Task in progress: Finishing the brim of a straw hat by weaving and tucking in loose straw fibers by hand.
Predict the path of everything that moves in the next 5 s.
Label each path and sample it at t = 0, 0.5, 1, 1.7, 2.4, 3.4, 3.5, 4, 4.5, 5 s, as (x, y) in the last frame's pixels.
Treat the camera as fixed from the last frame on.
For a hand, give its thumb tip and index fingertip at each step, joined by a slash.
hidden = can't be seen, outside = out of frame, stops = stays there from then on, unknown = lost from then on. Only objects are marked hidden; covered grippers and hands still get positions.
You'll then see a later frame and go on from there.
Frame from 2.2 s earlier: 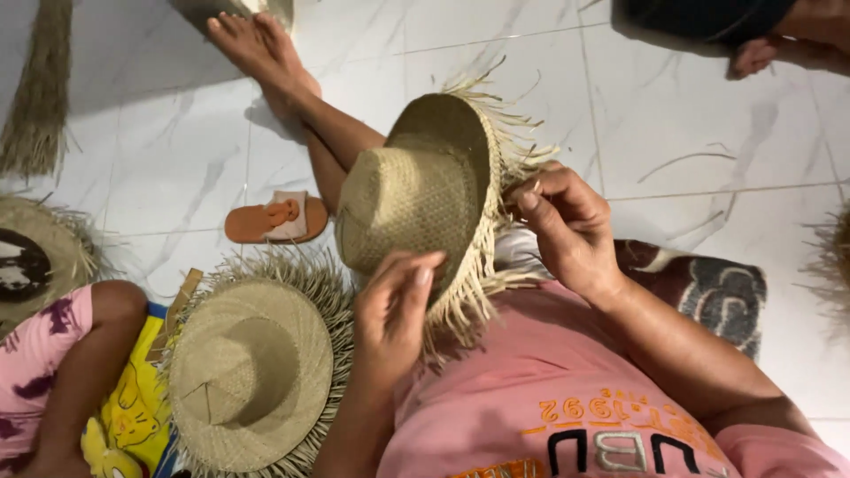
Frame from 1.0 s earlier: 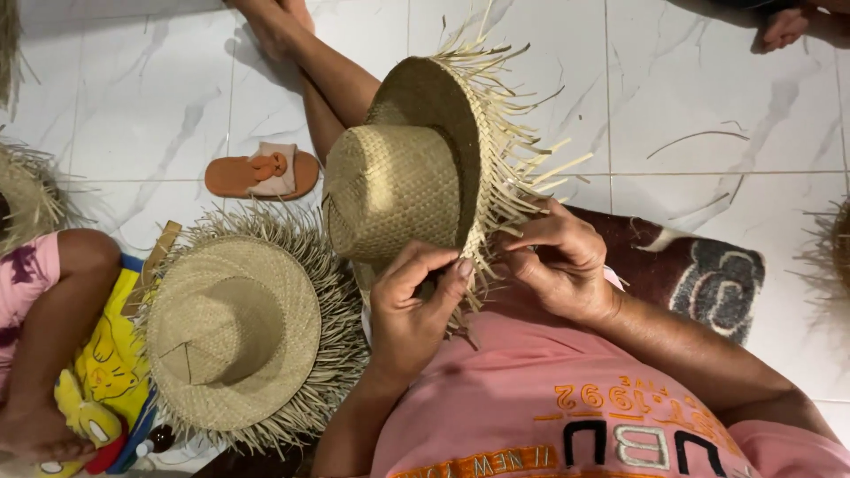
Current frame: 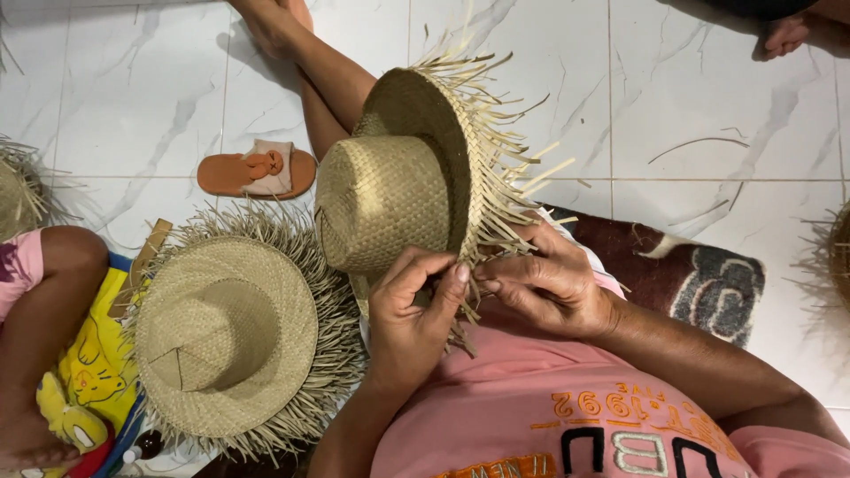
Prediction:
left hand: (465, 269)/(470, 268) (462, 264)/(467, 268) (461, 261)/(464, 261) (465, 258)/(465, 258) (460, 252)/(465, 259) (457, 258)/(460, 245) (456, 258)/(461, 245) (463, 262)/(465, 254) (460, 254)/(467, 257) (465, 252)/(472, 257)
right hand: (489, 283)/(484, 276) (488, 283)/(483, 280) (486, 279)/(481, 275) (480, 271)/(476, 264) (480, 276)/(478, 274) (475, 256)/(473, 235) (474, 260)/(472, 240) (481, 259)/(479, 250) (485, 264)/(482, 252) (498, 259)/(489, 255)

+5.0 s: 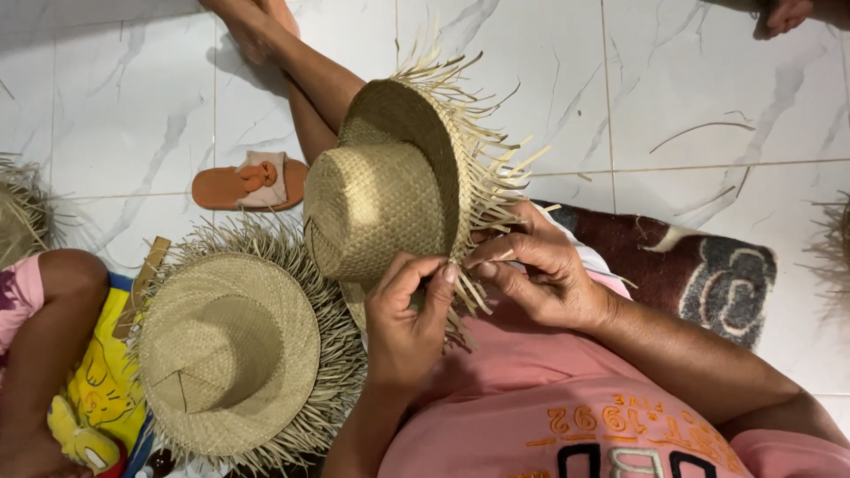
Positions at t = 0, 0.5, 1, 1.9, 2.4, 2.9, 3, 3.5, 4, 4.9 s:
left hand: (452, 266)/(460, 270) (451, 263)/(459, 267) (446, 264)/(456, 266) (453, 277)/(452, 259) (443, 273)/(443, 255) (445, 262)/(450, 259) (447, 259)/(450, 259) (442, 257)/(446, 255) (440, 264)/(440, 250) (450, 264)/(451, 254)
right hand: (487, 271)/(477, 267) (481, 280)/(475, 274) (477, 280)/(468, 275) (471, 268)/(464, 259) (471, 277)/(468, 266) (476, 272)/(463, 266) (474, 272)/(460, 266) (469, 275)/(459, 273) (484, 250)/(473, 239) (472, 265)/(462, 256)

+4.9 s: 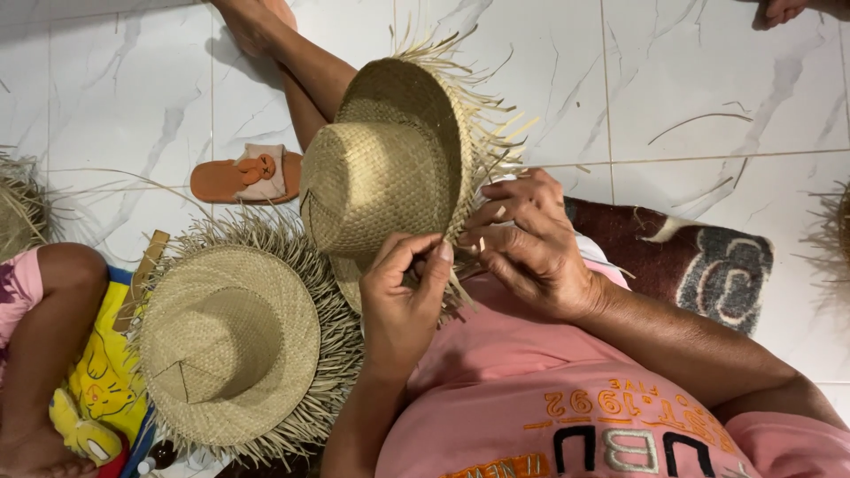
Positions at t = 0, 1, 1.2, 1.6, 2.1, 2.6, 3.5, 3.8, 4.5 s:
left hand: (447, 248)/(448, 239) (443, 233)/(451, 237) (442, 230)/(447, 235) (435, 203)/(439, 232) (435, 263)/(435, 246) (438, 263)/(438, 244) (433, 238)/(442, 243) (434, 227)/(438, 243) (437, 257)/(442, 236)
right hand: (470, 249)/(460, 240) (461, 263)/(456, 258) (460, 265)/(457, 260) (462, 262)/(457, 256) (477, 258)/(475, 251) (462, 260)/(461, 241) (455, 269)/(450, 262) (453, 272)/(448, 265) (478, 238)/(465, 229)

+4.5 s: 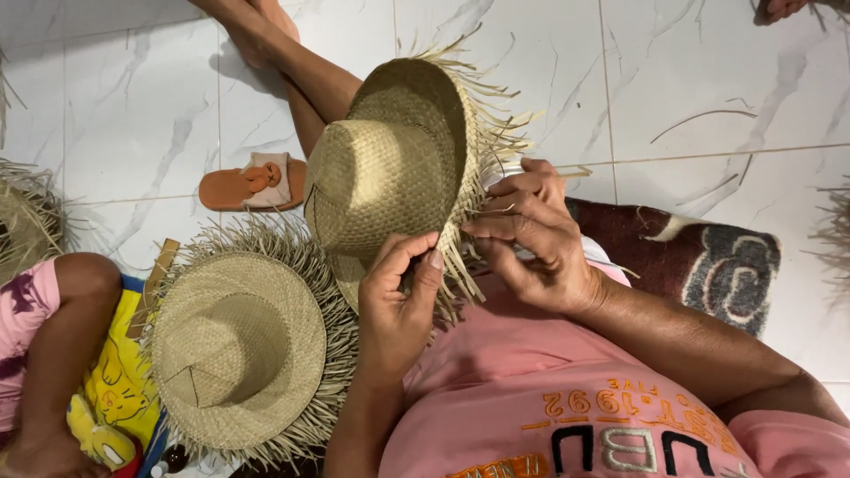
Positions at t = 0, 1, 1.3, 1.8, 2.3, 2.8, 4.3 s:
woven straw hat with fringed brim: (394, 177) (385, 188) (382, 191) (378, 192) (388, 183) (386, 198) (364, 207)
left hand: (437, 258)/(442, 238) (449, 257)/(452, 246) (445, 252)/(451, 248) (434, 243)/(444, 245) (449, 262)/(447, 236) (460, 279)/(445, 242) (432, 259)/(440, 259)
right hand: (475, 238)/(463, 230) (461, 246)/(458, 230) (462, 267)/(454, 255) (460, 269)/(451, 265) (470, 246)/(477, 241) (472, 272)/(463, 255) (452, 288)/(448, 283)

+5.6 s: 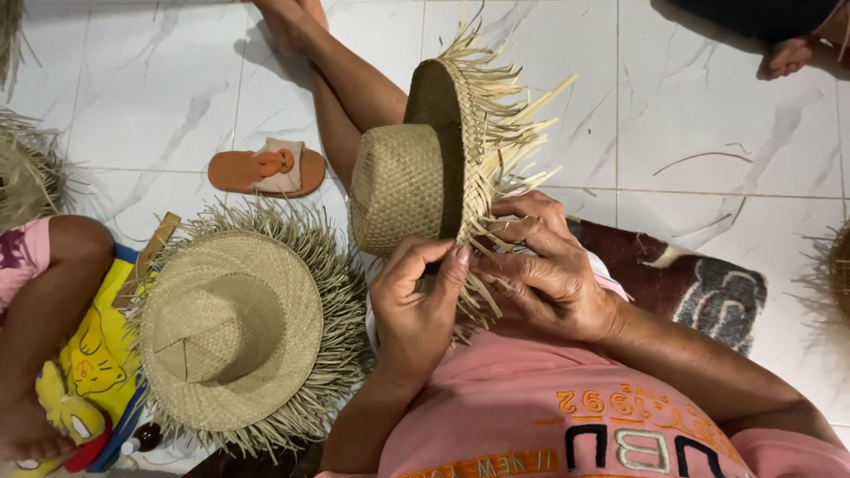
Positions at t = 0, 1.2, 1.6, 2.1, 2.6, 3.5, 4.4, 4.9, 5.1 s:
left hand: (466, 250)/(464, 246) (452, 259)/(457, 242) (458, 252)/(460, 250) (453, 245)/(458, 248) (454, 254)/(453, 230) (450, 240)/(453, 244) (449, 251)/(454, 225) (457, 252)/(464, 239) (457, 248)/(464, 242)
right hand: (485, 274)/(472, 264) (482, 260)/(477, 250) (477, 272)/(472, 269) (473, 270)/(476, 268) (479, 266)/(470, 258) (474, 271)/(463, 266) (505, 258)/(492, 248) (482, 272)/(462, 261) (484, 272)/(465, 262)

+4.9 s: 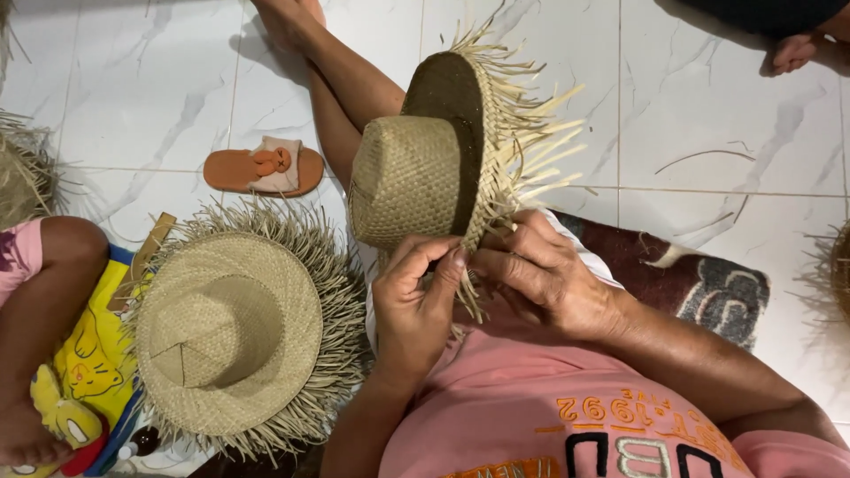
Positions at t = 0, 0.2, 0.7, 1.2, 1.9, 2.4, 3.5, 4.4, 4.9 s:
woven straw hat with fringed brim: (428, 173) (430, 172) (435, 167) (435, 171) (476, 198) (460, 214) (435, 231) (436, 243) (449, 252)
left hand: (461, 252)/(468, 239) (461, 248)/(468, 242) (462, 251)/(477, 235) (464, 258)/(474, 237) (487, 288)/(482, 285) (471, 308)/(469, 301) (433, 313)/(427, 309) (460, 332)/(447, 323) (498, 337)/(500, 347)
right hand: (487, 272)/(466, 262) (489, 272)/(469, 262) (500, 252)/(495, 250) (639, 182)/(615, 200) (510, 296)/(528, 272) (512, 309)/(523, 293) (532, 306)/(537, 285) (542, 320)/(545, 299) (579, 341)/(584, 317)

